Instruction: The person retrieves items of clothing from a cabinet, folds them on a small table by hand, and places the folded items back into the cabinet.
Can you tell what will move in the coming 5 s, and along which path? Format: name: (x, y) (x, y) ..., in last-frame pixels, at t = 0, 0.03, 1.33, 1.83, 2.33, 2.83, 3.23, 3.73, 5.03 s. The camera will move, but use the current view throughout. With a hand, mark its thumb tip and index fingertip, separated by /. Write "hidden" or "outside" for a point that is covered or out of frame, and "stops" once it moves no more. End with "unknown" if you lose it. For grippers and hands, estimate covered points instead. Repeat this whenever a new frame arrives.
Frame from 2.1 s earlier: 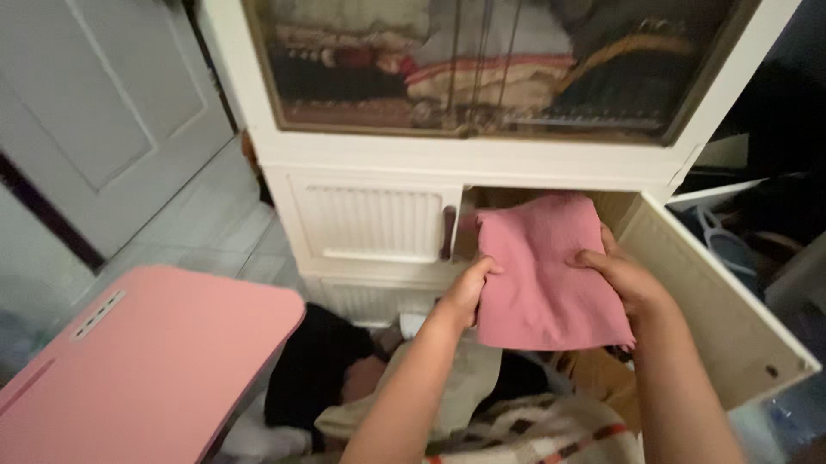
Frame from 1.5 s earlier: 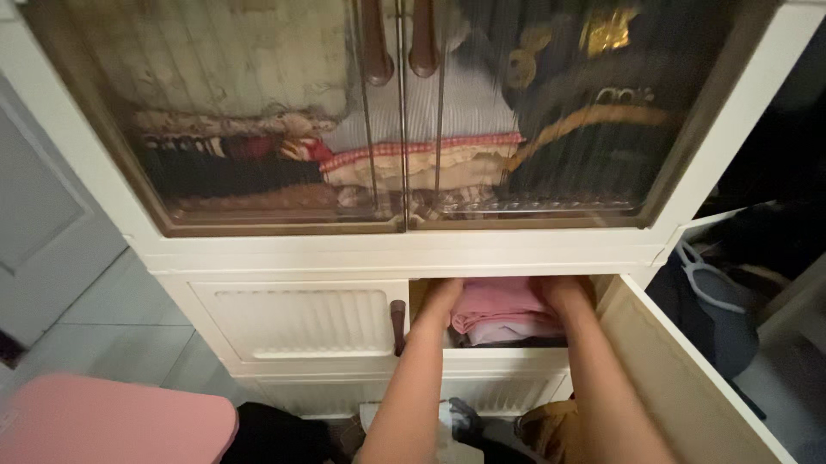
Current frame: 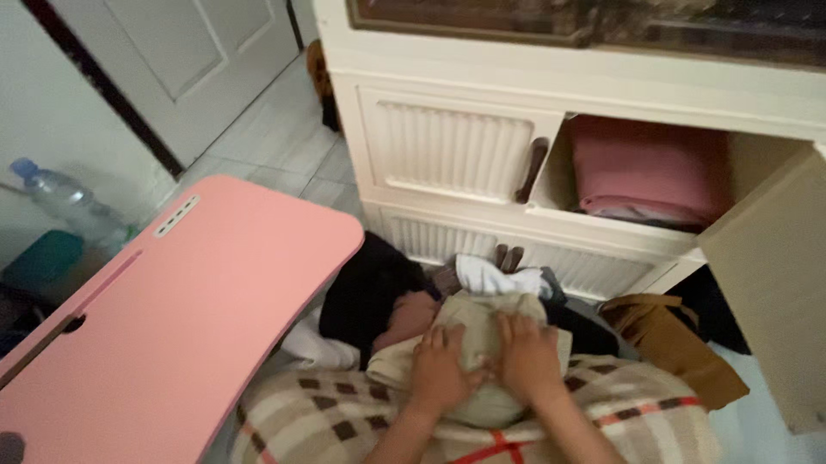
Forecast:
mauve drawstring trousers: (410, 318) (410, 318) (465, 268) (482, 298) (399, 330) (184, 399) (79, 383) (163, 369) (92, 405)
light khaki garment: (483, 351) (482, 352) (491, 431) (491, 431) (491, 431) hidden hidden hidden hidden
left hand: (488, 373)/(454, 324) (487, 376)/(449, 325) (423, 263)/(430, 255) (390, 257)/(421, 237) (335, 429)/(360, 291) outside outside (146, 443)/(99, 400) outside
right hand: (483, 361)/(499, 312) (484, 361)/(502, 312) (502, 352)/(524, 332) (596, 278)/(589, 255) (419, 230)/(398, 205) (314, 315)/(317, 311) (99, 235)/(88, 202) (290, 293)/(286, 258) (267, 379)/(241, 368)

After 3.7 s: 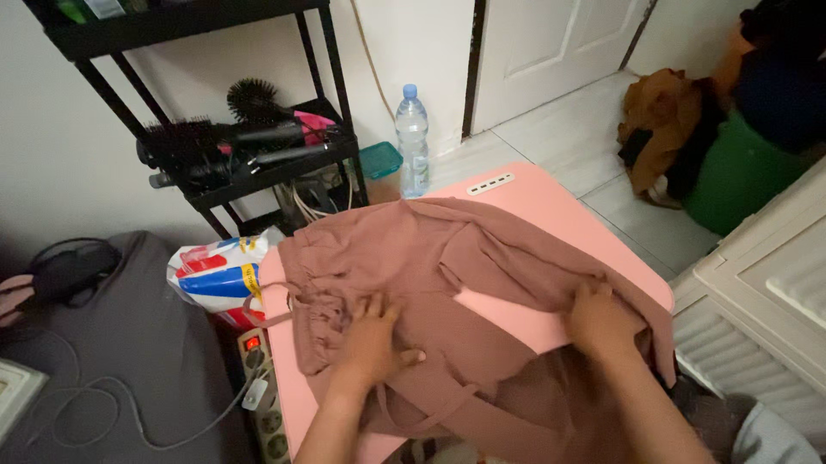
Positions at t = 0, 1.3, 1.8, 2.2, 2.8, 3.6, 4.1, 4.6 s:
mauve drawstring trousers: (445, 303) (426, 307) (444, 319) (454, 320) (419, 328) (403, 334) (405, 326) (410, 320)
left hand: (419, 357)/(402, 297) (314, 429)/(325, 388) (297, 357)/(302, 339) (326, 374)/(302, 332) (360, 327)/(357, 293) (458, 344)/(456, 343) (455, 276)/(441, 255) (433, 248)/(435, 244)
right hand: (570, 310)/(585, 277) (598, 407)/(564, 373) (613, 214)/(597, 191) (438, 294)/(435, 270) (518, 293)/(509, 241) (569, 266)/(566, 252) (612, 246)/(610, 228) (555, 238)/(543, 225)

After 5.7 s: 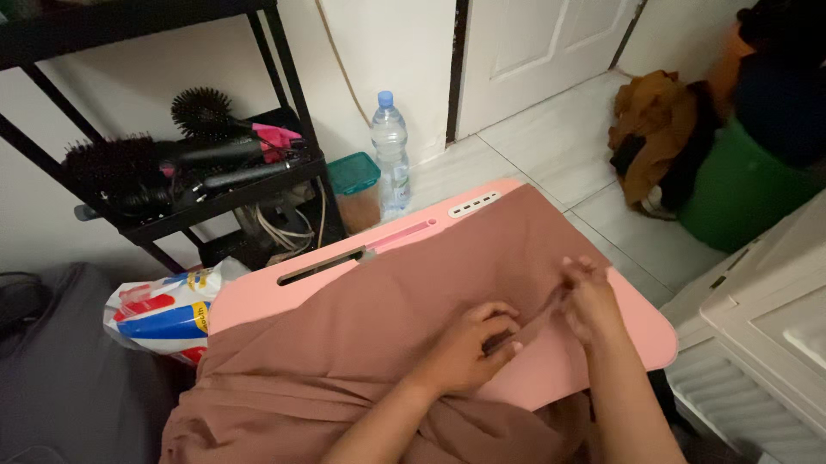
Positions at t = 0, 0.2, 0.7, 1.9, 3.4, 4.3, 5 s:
mauve drawstring trousers: (394, 335) (400, 346) (401, 366) (408, 382) (406, 380) (421, 354) (404, 346)
left hand: (514, 352)/(515, 338) (510, 400)/(510, 365) outside/(437, 454) (388, 335)/(380, 339) (355, 313)/(352, 307) (344, 334)/(329, 308) (248, 339)/(235, 339)
right hand: (567, 260)/(582, 255) (605, 286)/(630, 269) (509, 384)/(514, 379) (567, 385)/(564, 367) (603, 361)/(618, 353) (511, 255)/(514, 241) (468, 270)/(484, 232)

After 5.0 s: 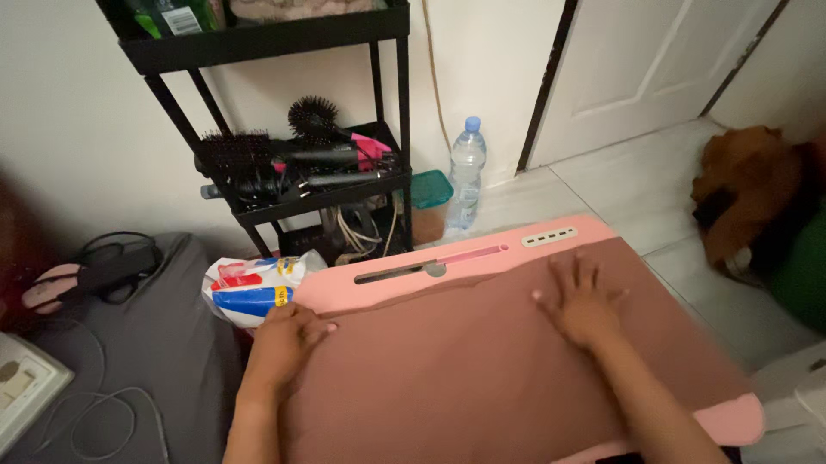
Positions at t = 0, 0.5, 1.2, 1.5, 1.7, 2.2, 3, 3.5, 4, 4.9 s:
mauve drawstring trousers: (471, 361) (476, 370) (486, 370) (480, 384) (474, 391) (453, 370) (522, 371) (520, 365) (539, 366) (548, 357)
left hand: (333, 327)/(319, 325) (298, 321)/(277, 325) (287, 410)/(229, 436) (250, 436)/(282, 410) (232, 435)/(252, 404) (162, 425)/(120, 407) outside/(484, 433) outside/(390, 439) outside/(404, 457) (418, 377)/(423, 358)
right hand: (538, 298)/(558, 262) (577, 301)/(586, 266) (337, 454)/(336, 386) outside/(301, 421) outside/(298, 432) (393, 446)/(405, 380) (590, 338)/(560, 321) (568, 360)/(587, 322) (625, 339)/(651, 321) (501, 455)/(496, 442)

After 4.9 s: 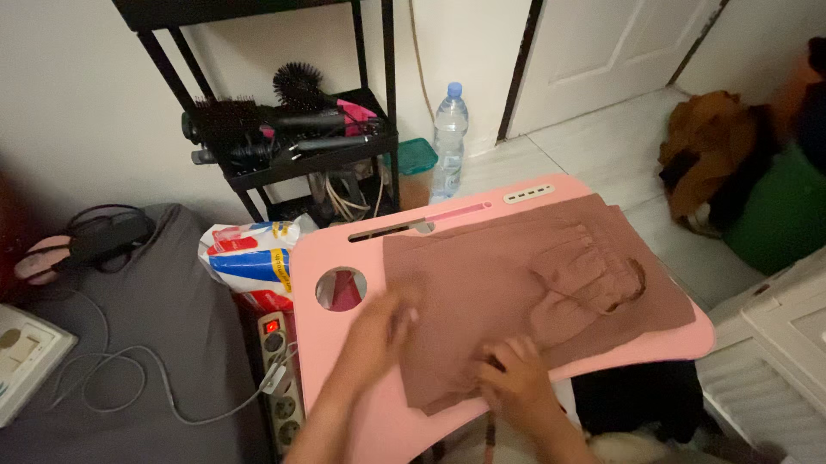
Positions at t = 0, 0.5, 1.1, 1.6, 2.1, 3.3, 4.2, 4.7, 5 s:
mauve drawstring trousers: (523, 294) (517, 295) (516, 292) (504, 297) (502, 298) (493, 301) (513, 296) stops
left hand: (407, 317)/(411, 302) (390, 264)/(387, 263) (391, 251)/(390, 241) (377, 234)/(379, 232) (381, 229)/(375, 234) (444, 268)/(417, 235) (462, 284)/(439, 238) (509, 415)/(531, 364) (506, 369)/(508, 359)
right hand: (483, 381)/(478, 369) (454, 398)/(442, 387) (428, 420)/(415, 402) (415, 432)/(403, 422) (411, 424)/(398, 413) (576, 268)/(620, 271) (623, 305)/(664, 301) (634, 322)/(678, 319) (663, 315)/(673, 305)

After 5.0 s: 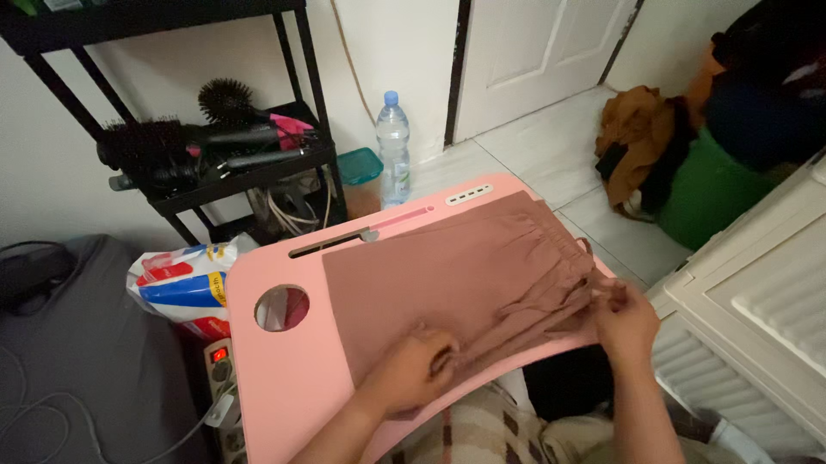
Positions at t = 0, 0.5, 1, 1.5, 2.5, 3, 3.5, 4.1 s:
mauve drawstring trousers: (458, 294) (455, 292) (456, 288) (457, 294) (455, 293) (465, 299) (466, 308) (450, 312)
left hand: (446, 365)/(449, 354) (484, 375)/(479, 351) (472, 335)/(492, 317) (496, 367)/(493, 351) (489, 355)/(492, 344) (483, 368)/(498, 346) (575, 347)/(576, 320) (591, 331)/(588, 333)
right hand: (595, 295)/(604, 284) (559, 318)/(570, 309) (536, 336)/(535, 323) (578, 322)/(576, 307) (607, 312)/(591, 296) (618, 311)/(626, 297) (613, 317)/(623, 298) (573, 233)/(566, 226)

